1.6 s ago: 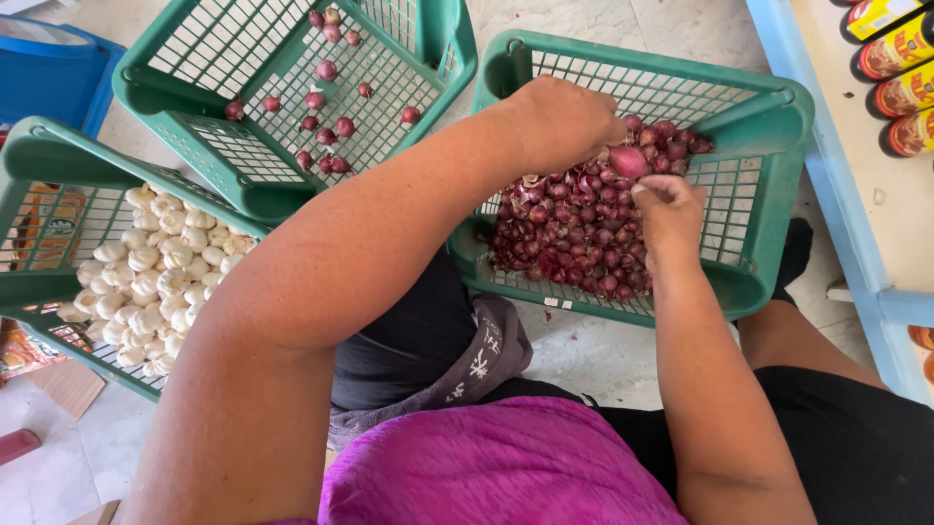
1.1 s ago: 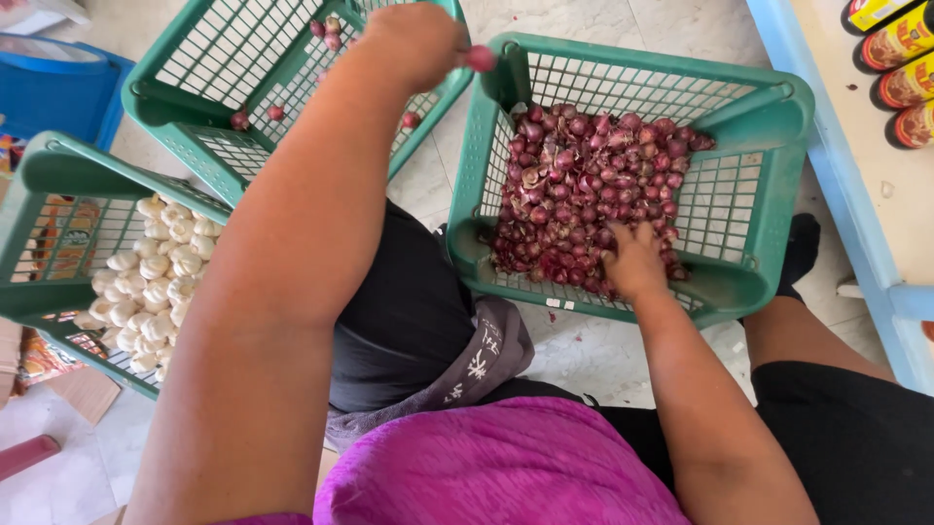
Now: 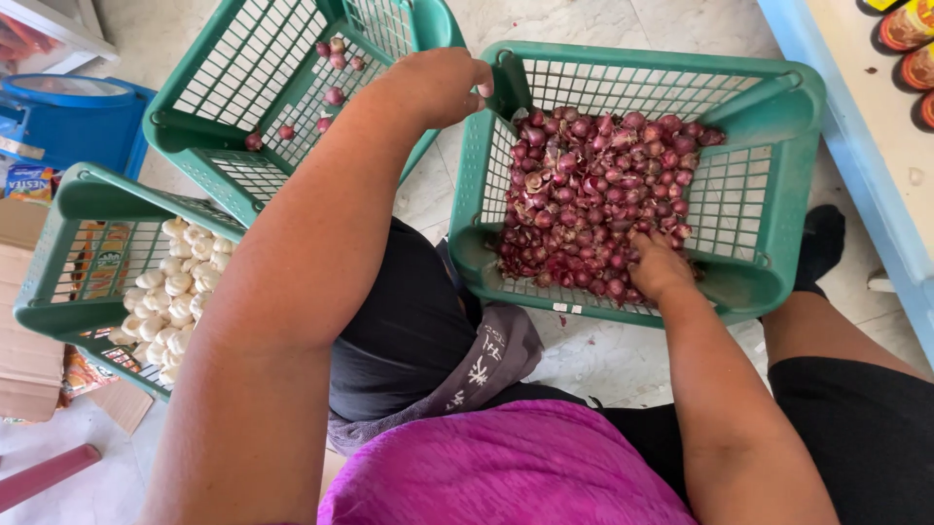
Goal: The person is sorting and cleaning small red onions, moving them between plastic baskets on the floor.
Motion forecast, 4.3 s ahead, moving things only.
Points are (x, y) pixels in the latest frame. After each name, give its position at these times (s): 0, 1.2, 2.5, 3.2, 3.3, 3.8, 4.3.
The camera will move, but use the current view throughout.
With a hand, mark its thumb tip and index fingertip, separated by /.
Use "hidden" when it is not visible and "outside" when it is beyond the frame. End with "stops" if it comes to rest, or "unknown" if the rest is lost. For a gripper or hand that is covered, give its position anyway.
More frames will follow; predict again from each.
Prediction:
small red onion with loose skin: hidden (595, 186) (611, 169) (621, 166) (621, 168) (626, 170) (615, 166)
left hand: (476, 106)/(483, 93) (561, 163)/(579, 139) (602, 165)/(613, 143) (600, 161)/(610, 142) (596, 156)/(609, 141) (574, 145)/(590, 133) (590, 169)/(606, 149)
right hand: (634, 268)/(635, 240) (612, 172)/(578, 174) (623, 174)/(622, 152) (638, 167)/(636, 156) (637, 169)/(636, 161) (644, 171)/(647, 156) (625, 178)/(623, 156)

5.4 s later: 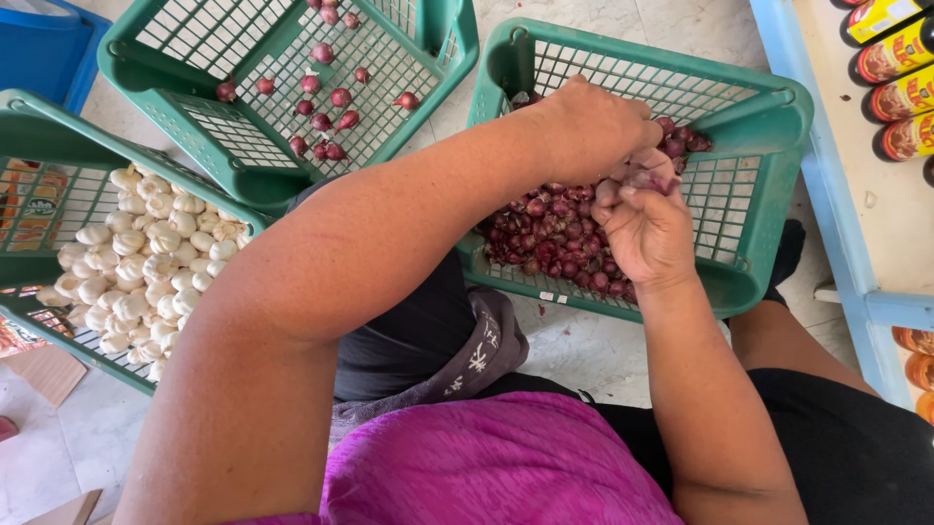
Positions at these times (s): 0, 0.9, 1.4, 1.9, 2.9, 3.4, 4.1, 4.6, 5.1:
small red onion with loose skin: (645, 178) (638, 168) (643, 170) (637, 175) (632, 206) (612, 202) (660, 172) (856, 169) (656, 171)
left hand: (618, 168)/(631, 147) (612, 177)/(628, 148) (627, 182)/(636, 158) (626, 176)/(632, 163) (611, 147)/(630, 133) (605, 179)/(622, 164) (640, 176)/(659, 161) (605, 145)/(617, 130) (604, 156)/(626, 144)
right hand: (629, 190)/(638, 153) (651, 171)/(641, 157) (648, 174)/(646, 158) (640, 188)/(644, 164) (656, 194)/(626, 186) (626, 185)/(613, 193) (645, 179)/(654, 148) (835, 175)/(850, 148) (661, 164)/(648, 162)

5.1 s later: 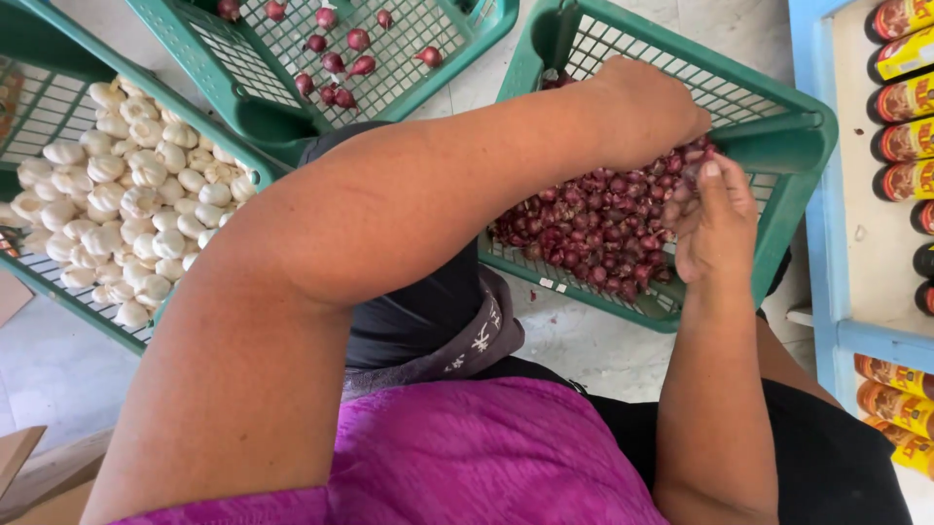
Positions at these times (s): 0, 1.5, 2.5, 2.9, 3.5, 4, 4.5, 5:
small red onion with loose skin: (698, 172) outside stops
double-lobed red onion: hidden hidden (775, 125) (725, 100) (733, 136) (748, 140) (729, 158) (733, 170)
left hand: (657, 147)/(681, 139) (638, 6)/(643, 3) (622, 59)/(669, 33) (648, 82)/(692, 61) (699, 117)/(723, 100) (721, 140)/(729, 119) (704, 148)/(719, 133) (713, 117)/(719, 105)
right hand: (708, 166)/(694, 162) (603, 279)/(609, 257) (813, 93)/(785, 92) (782, 67)/(723, 67) (743, 140)/(756, 117) (759, 149)/(766, 117) (750, 150)/(746, 130) (758, 147)/(729, 129)

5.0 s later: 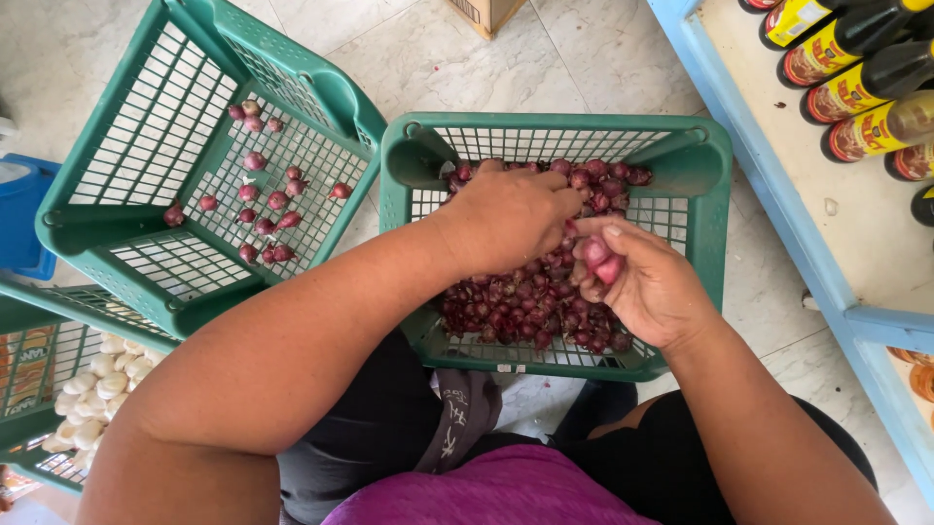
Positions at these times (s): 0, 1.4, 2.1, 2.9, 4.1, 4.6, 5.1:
double-lobed red onion: (600, 260) (610, 240) (600, 244) (593, 232) (607, 235) (617, 231) (576, 247)
left hand: (555, 231)/(559, 217) (583, 261)/(614, 233) (588, 247)/(600, 225) (577, 225)/(603, 191) (583, 229)/(583, 217) (596, 227)/(598, 220) (567, 239)/(564, 224)
right hand: (610, 236)/(581, 228) (638, 212)/(586, 204) (617, 220)/(597, 227) (607, 239)/(608, 214) (598, 232)/(597, 219) (615, 229)/(608, 215) (567, 261)/(566, 215)

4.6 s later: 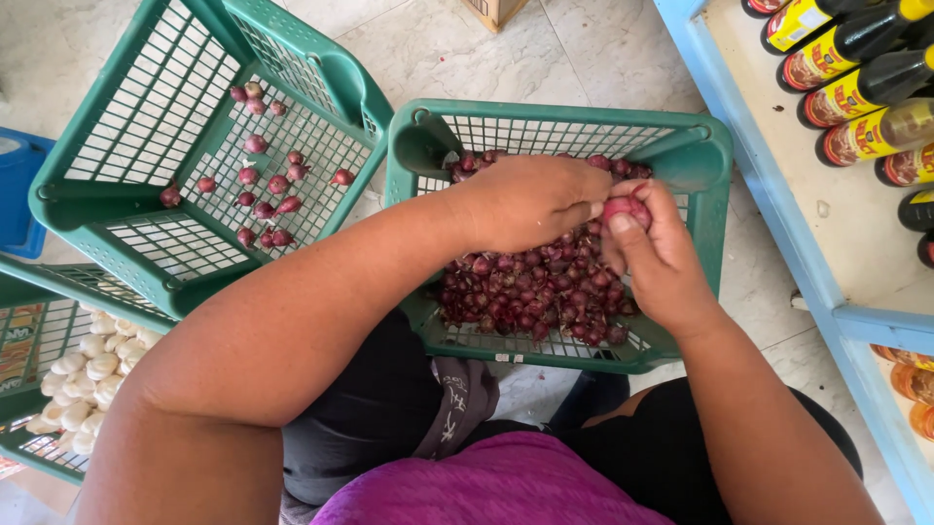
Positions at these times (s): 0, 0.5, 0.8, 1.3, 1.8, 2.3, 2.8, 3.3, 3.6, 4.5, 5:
double-lobed red onion: (625, 214) (582, 231) (558, 236) (397, 114) (311, 162) stops
dark red onion: hidden hidden hidden hidden hidden hidden (568, 225) (560, 228) (548, 220) (599, 213) (593, 212)
left hand: (600, 215)/(602, 209) (570, 227)/(567, 213) (543, 224)/(547, 213) (386, 109)/(366, 121) (279, 143)/(284, 122) (370, 141)/(378, 117) (459, 162)/(475, 138) (508, 190)/(527, 172) (536, 211)/(551, 192) (612, 229)/(633, 188) (608, 211)/(633, 179)
right hand: (617, 219)/(611, 205) (569, 250)/(570, 205) (542, 254)/(552, 206) (570, 248)/(566, 221) (531, 313)/(511, 296) (542, 331)/(538, 313) (563, 225)/(554, 222) (585, 197)/(548, 212) (571, 206)/(556, 210) (657, 176)/(646, 177) (664, 195)/(641, 163)

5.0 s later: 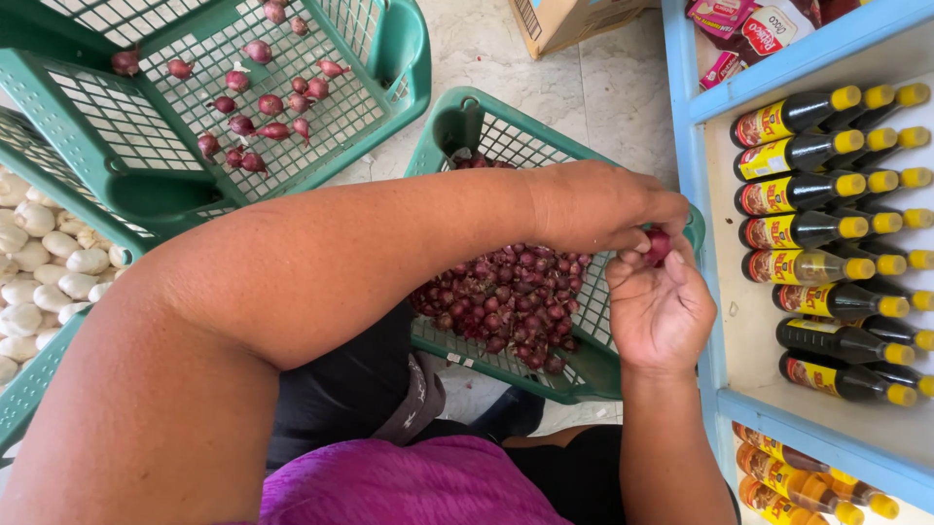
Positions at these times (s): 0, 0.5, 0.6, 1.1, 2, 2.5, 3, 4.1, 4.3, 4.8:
dark red onion: (657, 245) (654, 251) (652, 252) (571, 189) (257, 45) stops
small pinkish-red onion: hidden hidden hidden hidden hidden (561, 230) (593, 248) (597, 224) (610, 222) (632, 224)
left hand: (635, 250)/(665, 232) (638, 266)/(669, 242) (633, 269)/(671, 241) (561, 209)/(580, 182) (388, 73)/(413, 37) (492, 133)/(522, 119) (541, 176)/(573, 171) (588, 219)/(598, 211) (591, 217)/(606, 212) (618, 222)/(622, 212)
right hand: (680, 254)/(667, 221) (676, 252)/(660, 234) (685, 248)/(663, 233) (584, 221)/(587, 212) (510, 300)/(506, 286) (568, 229)/(559, 224) (619, 223)/(594, 227) (607, 232)/(611, 215) (604, 238)/(627, 213) (664, 222)/(659, 223)

